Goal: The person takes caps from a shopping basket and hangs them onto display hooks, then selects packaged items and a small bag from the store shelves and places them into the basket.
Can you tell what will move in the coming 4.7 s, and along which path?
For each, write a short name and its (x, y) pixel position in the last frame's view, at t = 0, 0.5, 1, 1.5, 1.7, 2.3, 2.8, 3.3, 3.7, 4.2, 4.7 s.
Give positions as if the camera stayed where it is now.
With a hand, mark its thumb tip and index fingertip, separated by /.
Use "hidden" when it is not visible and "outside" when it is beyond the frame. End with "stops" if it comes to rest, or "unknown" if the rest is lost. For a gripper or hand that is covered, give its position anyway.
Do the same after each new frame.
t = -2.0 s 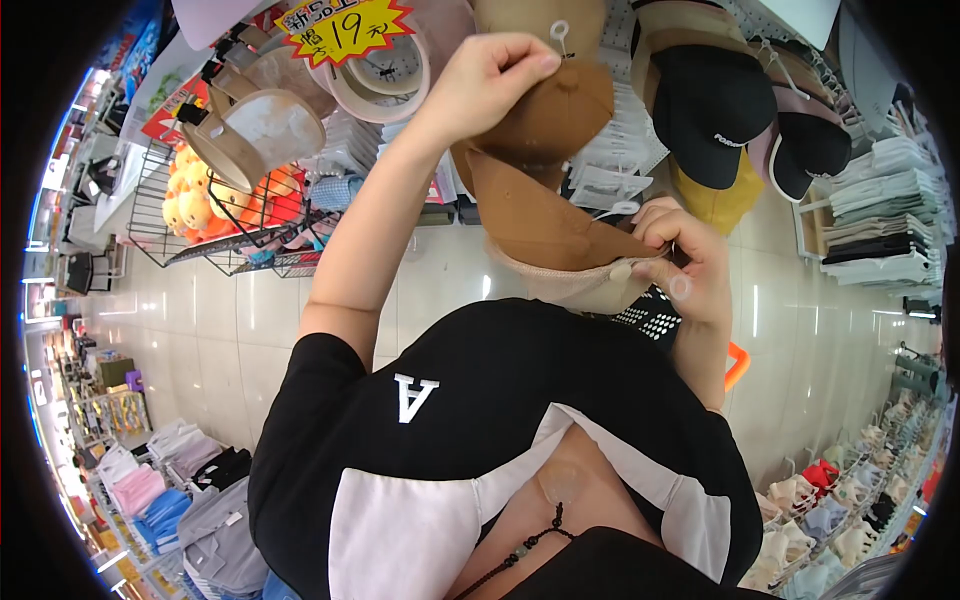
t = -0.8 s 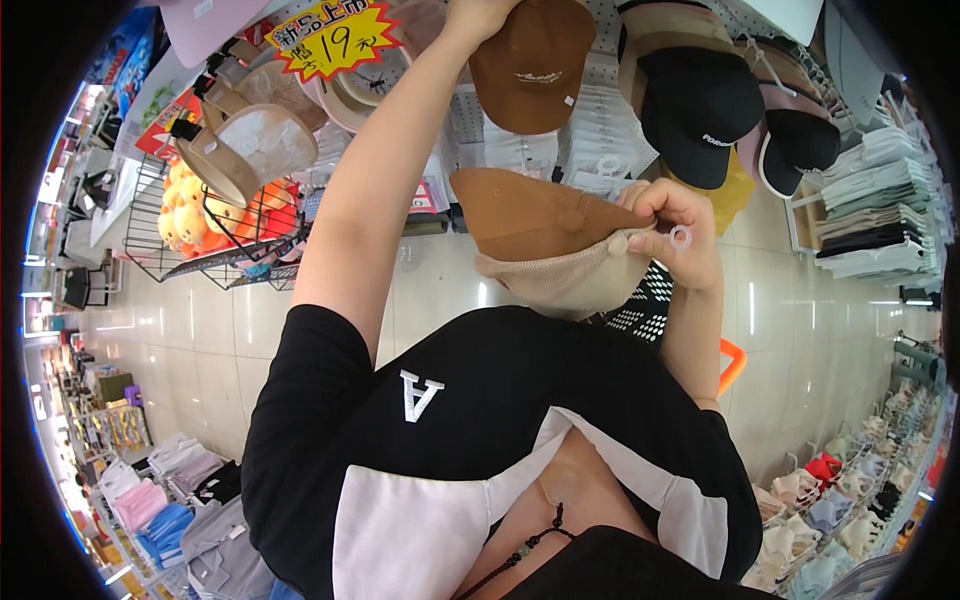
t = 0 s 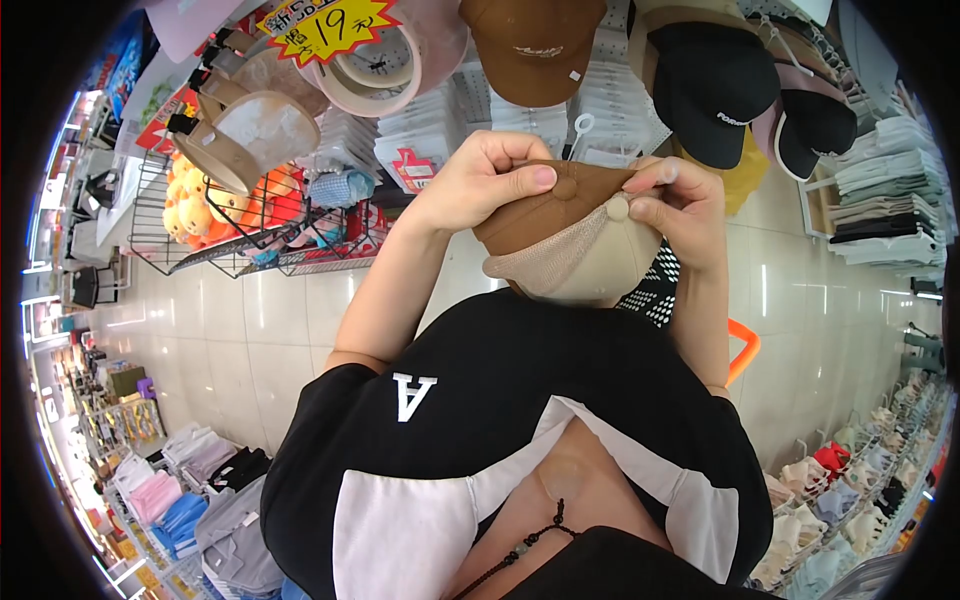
brown baseball cap with script logo: (540, 207) (563, 175) (550, 83) (562, 90) (570, 103) (574, 93) (557, 68) (538, 35) stops
beige baseball cap: (585, 258) (592, 250) (599, 249) (600, 250) (598, 251) (596, 252) (594, 249) (579, 221) (580, 217) (571, 190) (536, 97)
left hand: (552, 172)/(550, 188) (551, 136)/(555, 141) (532, 7)/(538, 12) outside outside outside outside (548, 19)/(537, 9) (608, 151)/(604, 138) (592, 107)/(589, 103) outside
right hand: (629, 210)/(631, 189) (674, 208)/(685, 199) (674, 213)/(679, 199) (675, 215)/(674, 204) (670, 216)/(668, 205) (661, 220)/(657, 210) (659, 219)/(655, 209) (646, 174)/(641, 168) (597, 161)/(594, 158) (589, 143)/(586, 130) (590, 100)/(610, 63)

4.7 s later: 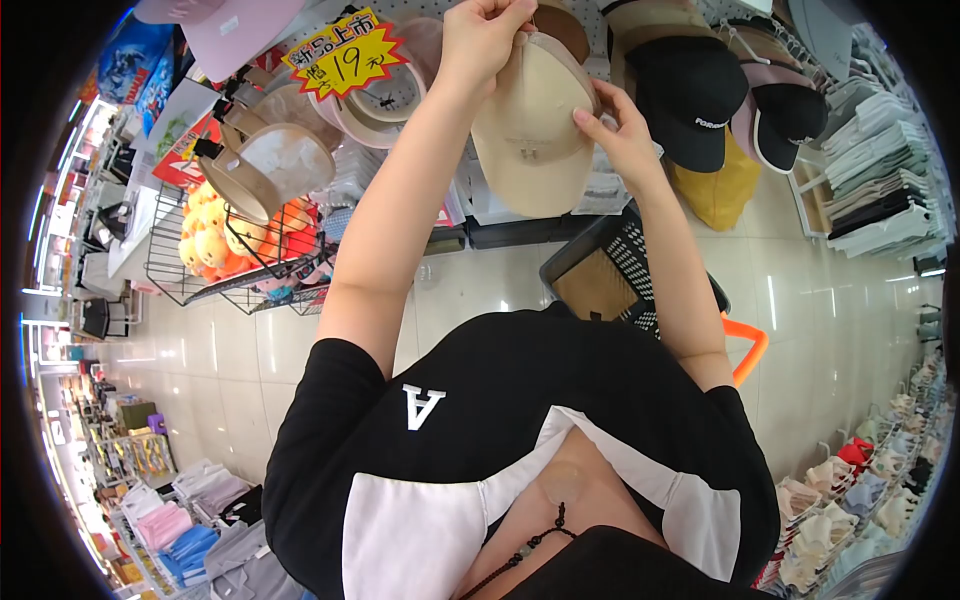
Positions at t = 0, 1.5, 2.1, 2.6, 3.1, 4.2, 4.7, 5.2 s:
black shopping basket with orange handle: (615, 277) (632, 293) (649, 319) (664, 364) (684, 364) (695, 294) (697, 333) (610, 365)
left hand: (530, 1)/(534, 13) (481, 304)/(487, 285) (563, 372)/(572, 351) (617, 401)/(630, 391) (632, 339)/(644, 334) (615, 280)/(634, 263) (604, 359)/(590, 335) (539, 470)/(512, 475)
right hand: (575, 116)/(591, 84) (741, 367)/(749, 372) (711, 407)/(706, 409) (648, 442)/(660, 435) (646, 394)/(655, 399) (609, 313)/(608, 309) (660, 366)/(651, 350) (724, 335)/(722, 335)

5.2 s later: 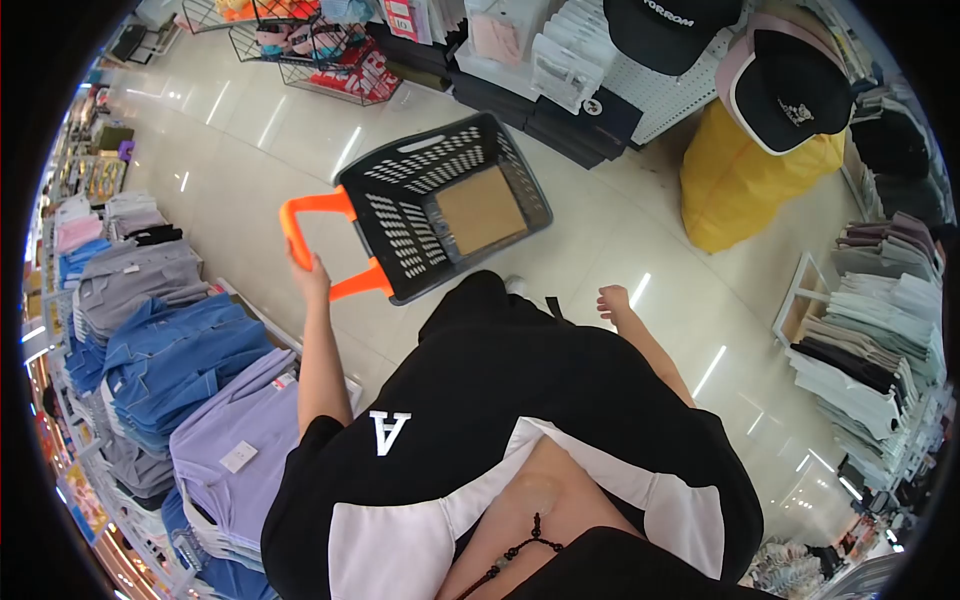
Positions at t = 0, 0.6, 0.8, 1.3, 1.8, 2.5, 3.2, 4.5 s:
black shopping basket with orange handle: (442, 207) (432, 142) (433, 117) (430, 111) (432, 110) (429, 111) (339, 92) (339, 92)
stack of white packets with dotted front packet: (570, 63) (570, 63) (570, 63) (560, 51) (554, 65) (542, 85) (448, 105) (499, 105)
left hand: (313, 255)/(287, 239) (339, 241)/(306, 234) (339, 222)/(306, 214) (328, 221)/(300, 213) (329, 219)/(300, 209) (328, 217)/(298, 208) (337, 121)/(322, 113) (420, 105)/(421, 70)
right hand: (599, 289)/(599, 289) (573, 105)/(608, 78) (573, 71)/(607, 33) (571, 49)/(602, 15) (568, 52)/(586, 42) (562, 64)/(569, 65) (473, 36)/(470, 39) (507, 51)/(489, 54)

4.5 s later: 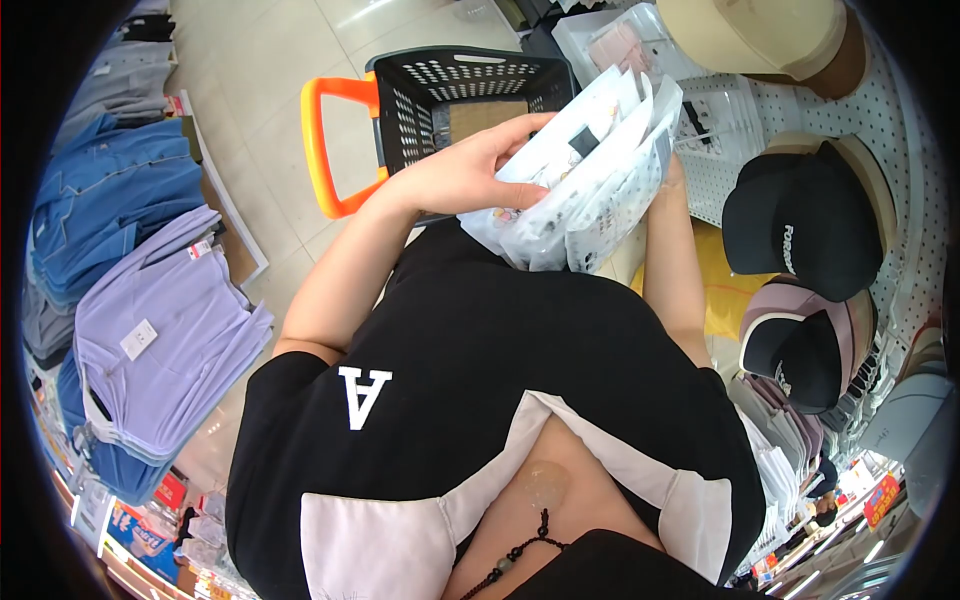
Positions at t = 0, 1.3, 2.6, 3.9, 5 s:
stack of white packets with dotted front packet: (585, 172) (539, 146) (545, 120) (558, 116) (497, 104)
left hand: (535, 196)/(563, 131) (503, 169)/(505, 139) (497, 130)/(490, 109) (514, 130)/(507, 109) (451, 93)/(467, 88)
right hand: (640, 132)/(618, 109) (635, 122)/(620, 102) (646, 135)/(643, 107) (626, 145)/(614, 108) (739, 160)/(708, 123)

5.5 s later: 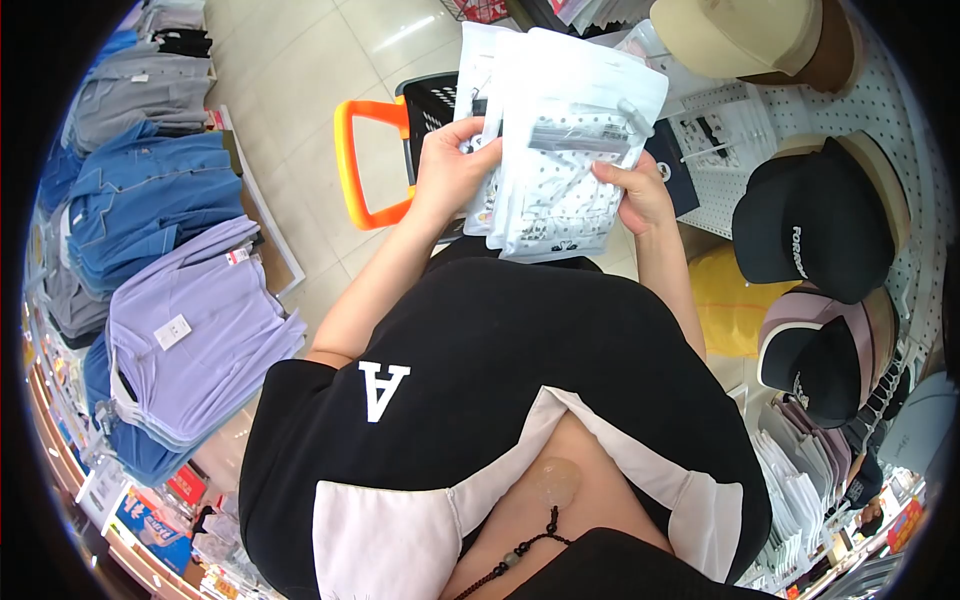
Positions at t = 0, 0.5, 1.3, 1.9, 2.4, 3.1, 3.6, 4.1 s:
black shopping basket with orange handle: (430, 108) (430, 108) (430, 108) (430, 108) (476, 94) (479, 113) (514, 129) (536, 124)
stack of white packets with dotted front packet: (562, 142) (477, 99) (541, 150) (536, 151) (521, 138) (507, 159) (523, 148) (523, 148)
left hand: (506, 141)/(506, 130) (452, 106)/(416, 58) (494, 166)/(502, 142) (464, 195)/(453, 184) (476, 214)/(469, 202) (483, 212)/(473, 206) (490, 219)/(485, 211) (526, 220)/(524, 207)
right hand: (599, 164)/(592, 132) (722, 165)/(712, 122) (572, 153)/(575, 124) (544, 159)/(548, 143) (534, 150)/(538, 140) (530, 197)/(525, 189) (635, 146)/(639, 149) (740, 154)/(761, 154)

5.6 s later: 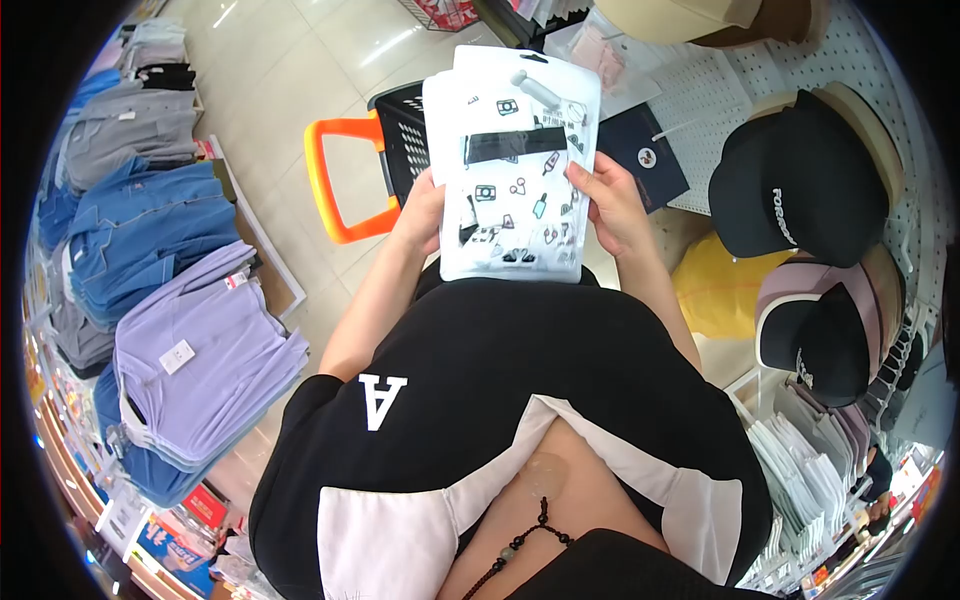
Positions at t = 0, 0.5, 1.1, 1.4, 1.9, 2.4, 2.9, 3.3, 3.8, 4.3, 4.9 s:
black shopping basket with orange handle: (402, 135) (402, 135) (402, 135) (402, 135) (402, 135) (402, 135) (402, 135) (402, 135) (402, 135) (402, 135) (417, 95)
stack of white packets with cartoon-print front packet: (514, 165) (524, 152) (510, 138) (523, 141) (532, 141) (508, 129) (505, 154) (428, 142) (485, 171) (462, 179) (514, 141)
left hand: (472, 181)/(485, 162) (459, 170)/(458, 152) (470, 157)/(458, 136) (466, 139)/(475, 132) (444, 127)/(457, 122) (433, 124)/(435, 115) (442, 126)/(457, 124) (373, 124)/(393, 118) (421, 145)/(452, 148) (434, 190)/(433, 170) (320, 188)/(302, 170)
right hand: (573, 164)/(564, 152) (626, 150)/(625, 130) (575, 130)/(569, 114) (569, 143)/(570, 128) (618, 159)/(598, 127) (588, 137)/(569, 110) (574, 156)/(548, 145) (679, 163)/(656, 133) (515, 167)/(505, 150) (479, 172)/(471, 157) (511, 144)/(503, 133)

